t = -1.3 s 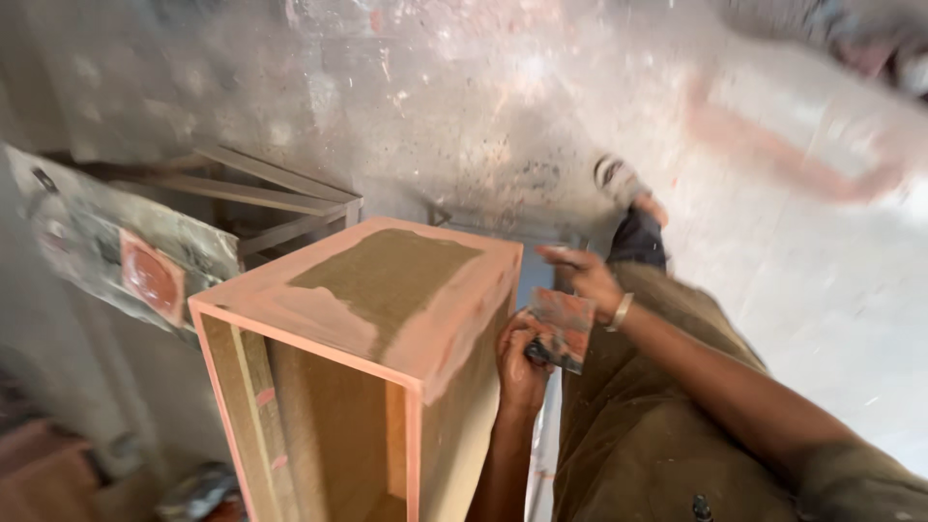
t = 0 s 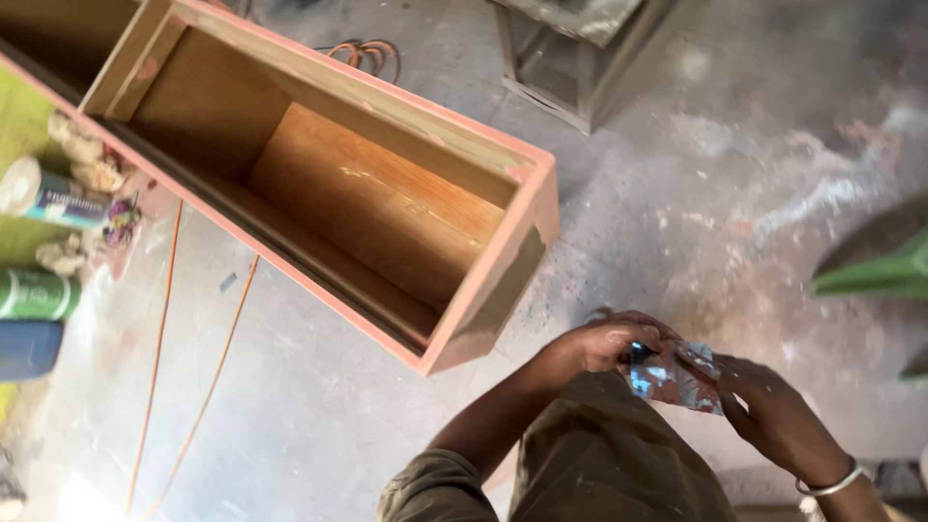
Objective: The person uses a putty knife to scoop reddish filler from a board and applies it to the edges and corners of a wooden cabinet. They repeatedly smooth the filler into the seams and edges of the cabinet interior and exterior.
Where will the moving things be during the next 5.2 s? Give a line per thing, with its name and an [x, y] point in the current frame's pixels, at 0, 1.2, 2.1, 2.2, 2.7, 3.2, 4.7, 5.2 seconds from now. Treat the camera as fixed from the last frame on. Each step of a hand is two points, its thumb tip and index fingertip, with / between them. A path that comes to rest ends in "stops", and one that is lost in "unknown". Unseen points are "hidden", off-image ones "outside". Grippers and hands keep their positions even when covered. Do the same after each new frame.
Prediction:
wide metal putty knife smeared with reddish filler: [676, 377] [819, 44] [568, 13] [549, 23] [496, 19] [553, 17] outside outside
left hand: [658, 336]/[678, 343] [770, 34]/[783, 23] [537, 34]/[540, 25] [520, 48]/[521, 36] [473, 49]/[472, 36] [523, 35]/[532, 25] outside outside
right hand: [721, 397]/[700, 358] [888, 12]/outside outside outside outside outside/[555, 2] outside outside

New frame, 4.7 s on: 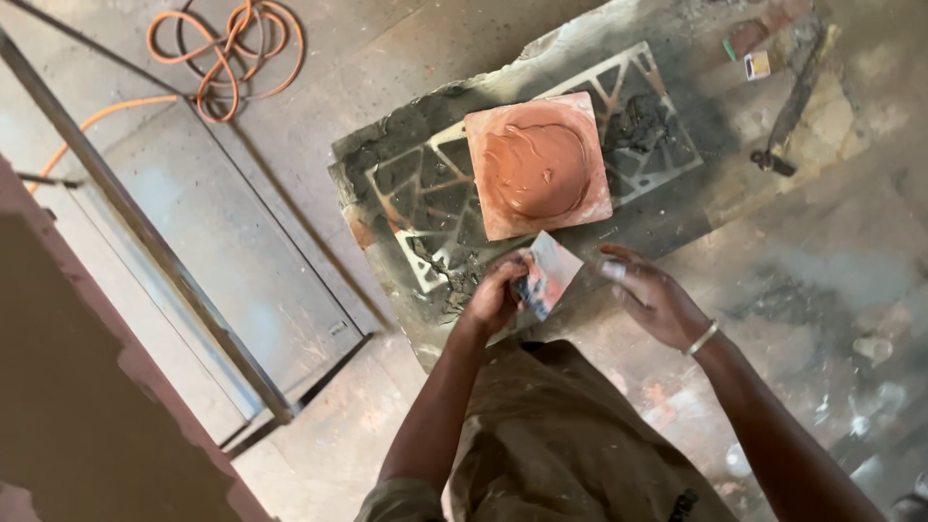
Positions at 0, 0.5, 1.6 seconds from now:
wide metal putty knife smeared with reddish filler: [547, 274] [495, 245] outside
left hand: [519, 267]/[530, 259] [491, 239]/[480, 225] outside
right hand: [610, 289]/[586, 262] [650, 244]/[614, 234] outside

